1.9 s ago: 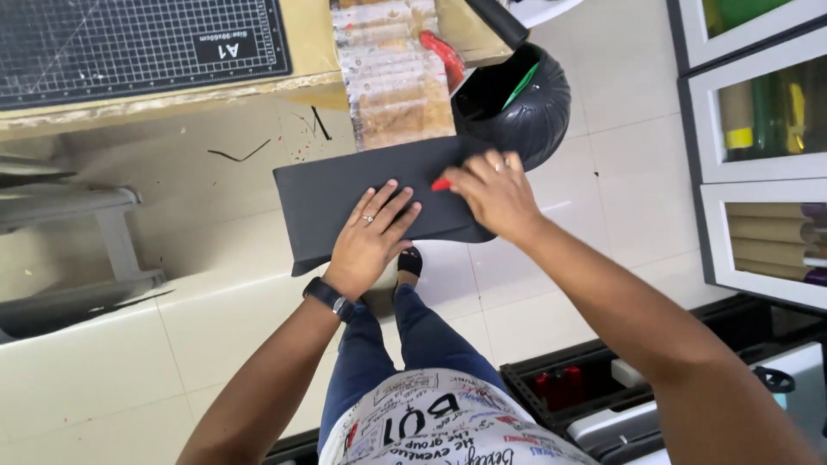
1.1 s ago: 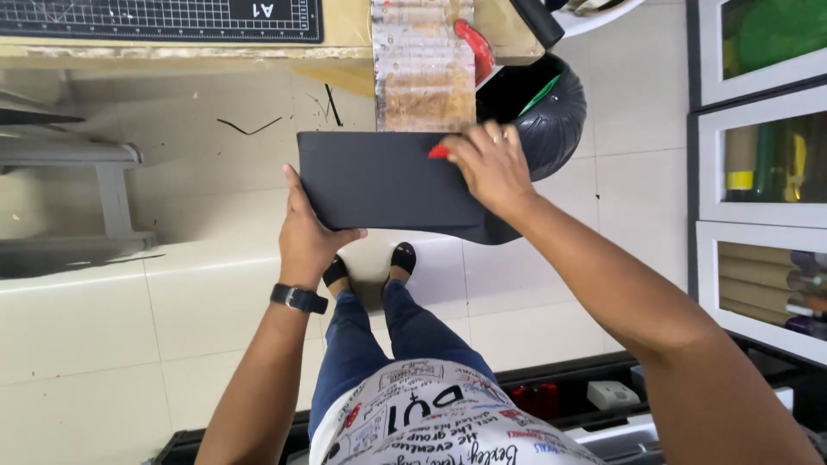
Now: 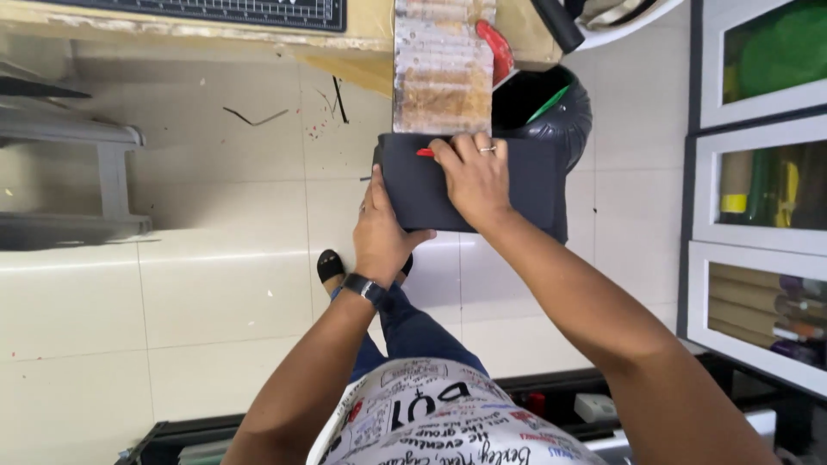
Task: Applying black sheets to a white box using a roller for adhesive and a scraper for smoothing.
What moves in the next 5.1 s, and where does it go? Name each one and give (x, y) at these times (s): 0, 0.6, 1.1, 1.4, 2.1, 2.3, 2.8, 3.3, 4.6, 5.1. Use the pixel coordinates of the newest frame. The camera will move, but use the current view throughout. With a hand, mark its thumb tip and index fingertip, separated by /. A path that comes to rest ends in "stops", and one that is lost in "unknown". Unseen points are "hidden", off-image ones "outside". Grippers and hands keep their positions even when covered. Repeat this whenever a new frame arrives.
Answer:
white box wrapped in black sheet: (468, 182) (477, 179) (476, 175) (474, 176) (472, 175) (472, 175) (470, 177) (467, 174) (397, 176) (405, 178)
red plastic scraper: (426, 152) (402, 168) (445, 138) (421, 139) (479, 152) (456, 139) (390, 202) (449, 179) (492, 205) (463, 139)
left hand: (433, 235)/(372, 168) (439, 233)/(379, 163) (438, 229)/(378, 158) (439, 229)/(380, 156) (433, 228)/(378, 153) (422, 235)/(377, 155) (378, 191)/(389, 155) (382, 165)/(383, 157) (414, 226)/(433, 195) (413, 224)/(435, 194)
right hand: (435, 157)/(432, 146) (418, 173)/(407, 165) (452, 146)/(459, 136) (429, 146)/(434, 137) (482, 165)/(497, 134) (450, 149)/(478, 134) (404, 207)/(393, 191) (456, 195)/(469, 185) (486, 213)/(499, 188) (466, 145)/(464, 126)

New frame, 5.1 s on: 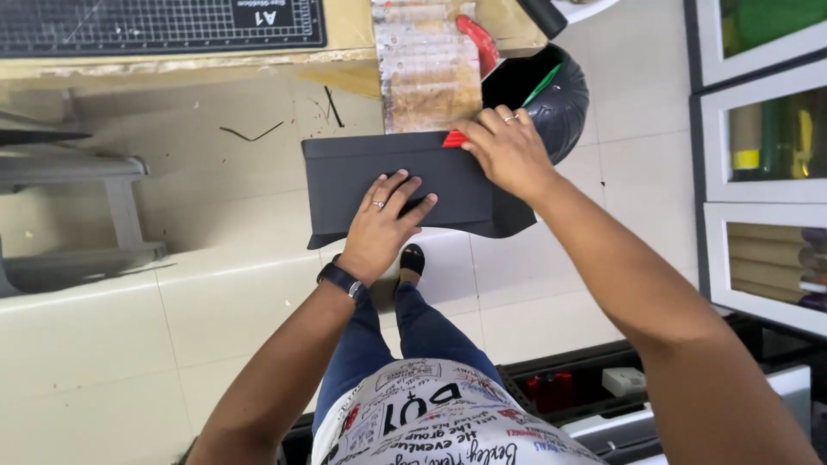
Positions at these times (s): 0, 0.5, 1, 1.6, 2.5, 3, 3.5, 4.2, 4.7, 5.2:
white box wrapped in black sheet: (403, 185) (405, 183) (398, 183) (455, 184) (457, 188) (467, 183) (462, 189) (469, 189) stops
red plastic scraper: (456, 139) (404, 146) (479, 153) (526, 148) (502, 152) (445, 150) (453, 150) (423, 151) (430, 154) (397, 163)
left hand: (417, 228)/(435, 197) (419, 227)/(434, 199) (362, 216)/(287, 167) (424, 224)/(361, 170) (426, 225)/(369, 170) (424, 223)/(379, 167) (416, 207)/(380, 168) (417, 208)/(382, 168) (383, 184)/(379, 171) (374, 198)/(383, 172)
right hand: (460, 145)/(456, 126) (411, 152)/(400, 132) (479, 163)/(489, 129) (518, 159)/(550, 134) (498, 163)/(526, 138) (439, 164)/(469, 147) (457, 155)/(452, 137) (430, 159)/(422, 143) (428, 171)/(447, 148) (400, 178)/(414, 143)

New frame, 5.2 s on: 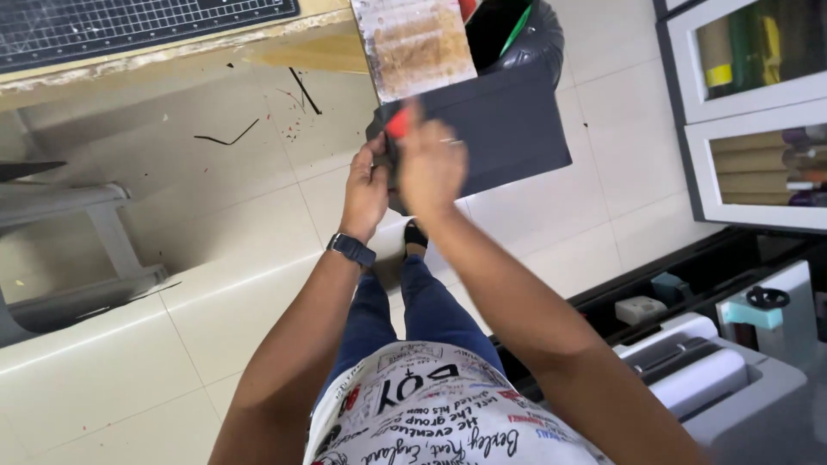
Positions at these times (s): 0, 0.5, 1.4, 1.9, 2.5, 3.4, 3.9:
white box wrapped in black sheet: (476, 136) (473, 132) (470, 136) (471, 133) (401, 141) stops
red plastic scraper: (399, 124) (396, 177) (436, 162) (486, 141) (493, 165) (492, 153) (484, 130)
left hand: (382, 165)/(386, 137) (381, 170)/(386, 133) (393, 147)/(379, 134) (395, 143)/(379, 130) (433, 188)/(441, 154) (439, 177)/(452, 138) (438, 177)/(451, 137)
right hand: (404, 140)/(414, 99) (411, 175)/(391, 163) (439, 178)/(448, 142) (489, 154)/(508, 130) (485, 176)/(490, 157) (505, 153)/(488, 134) (501, 134)/(484, 112)

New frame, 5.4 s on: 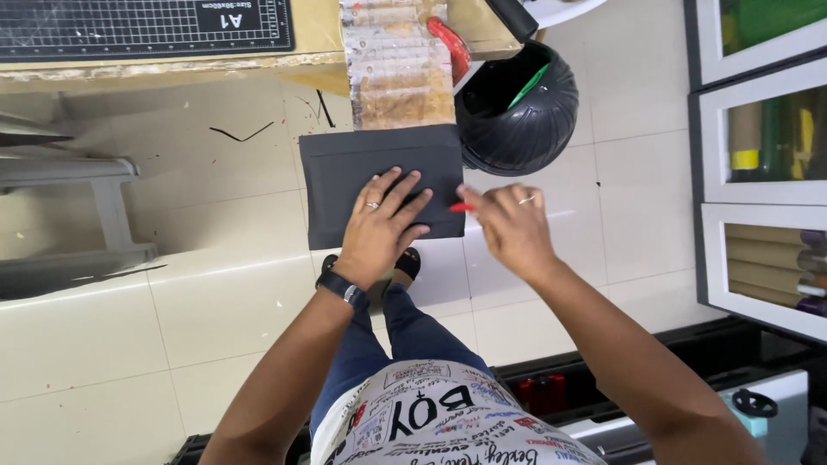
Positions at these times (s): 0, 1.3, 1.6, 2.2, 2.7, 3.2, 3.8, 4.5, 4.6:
white box wrapped in black sheet: (382, 185) (378, 187) (386, 183) (414, 200) (428, 201) (452, 200) (398, 171) stops
red plastic scraper: (461, 207) (404, 50) stops
glue roller with black handle: (513, 17) (513, 17) (513, 17) (513, 17) (513, 17) (513, 17) (513, 17) outside outside
left hand: (429, 228)/(430, 192) (360, 225)/(316, 187) (361, 220)/(314, 179) (379, 236)/(362, 205) (326, 196)/(317, 198) (381, 191)/(349, 165) (364, 111)/(335, 29) unknown
right hand: (478, 214)/(463, 191) (467, 83)/(471, 55) (481, 128)/(483, 129) (503, 165)/(506, 165) (376, 272)/(386, 216) (499, 193)/(527, 175) outside outside outside

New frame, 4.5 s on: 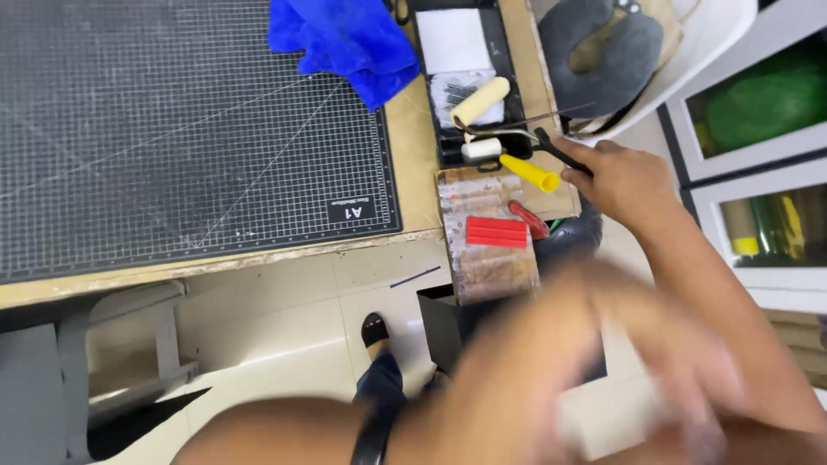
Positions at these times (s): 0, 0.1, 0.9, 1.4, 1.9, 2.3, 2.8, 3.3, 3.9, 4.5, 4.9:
white box wrapped in black sheet: (472, 325) (472, 325) (472, 325) (472, 325) (472, 325) (472, 325) (472, 325) (472, 325) (477, 283) (422, 276) (428, 278)
glue roller with black handle: (538, 137) (538, 142) (472, 73) (499, 118) (489, 80) (496, 115) (491, 82) (579, 105) outside (613, 429) (602, 410)
left hand: (821, 362)/outside (555, 257)/(578, 210) (457, 179)/(467, 172) (459, 179)/(470, 175) (455, 177)/(463, 166) (454, 176)/(466, 167) (455, 175)/(466, 165) (462, 174)/(474, 154) (544, 354)/(554, 323) (468, 357)/(444, 339) (475, 361)/(449, 346)
right hand: (570, 173)/(558, 145) (570, 172)/(559, 147) (487, 103)/(476, 84) (515, 122)/(513, 116) (503, 94)/(494, 81) (518, 113)/(516, 123) (505, 94)/(495, 78) (584, 136)/(592, 86) outside outside/(626, 443) (616, 456)/(613, 423)

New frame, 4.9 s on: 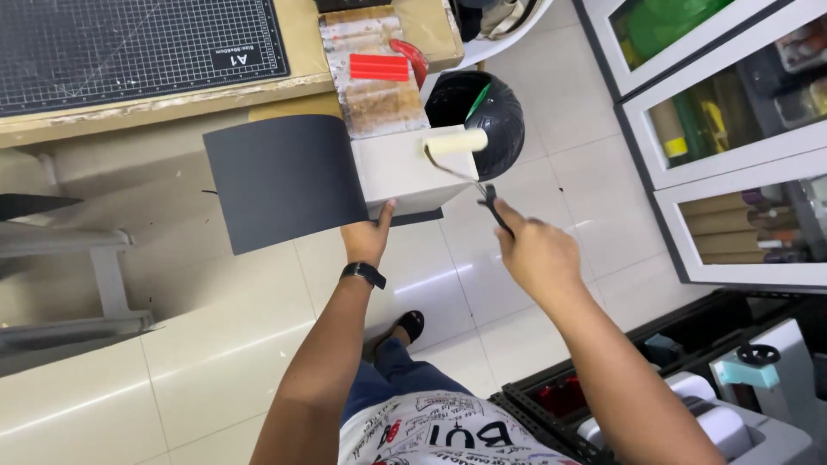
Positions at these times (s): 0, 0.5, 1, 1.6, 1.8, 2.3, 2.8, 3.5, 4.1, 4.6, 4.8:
glue roller with black handle: (483, 190) (460, 198) (424, 215) (398, 236) (384, 193) (394, 224) (393, 209) (401, 230) (458, 188) (458, 166) (508, 159)
right hand: (502, 234)/(499, 209) (474, 248)/(474, 220) (439, 265)/(439, 237) (414, 289)/(415, 260) (400, 235)/(401, 213) (412, 276)/(413, 248) (410, 255)/(411, 231) (417, 280)/(420, 256) (519, 204)/(487, 183) (510, 165)/(479, 157) (562, 156)/(530, 147)

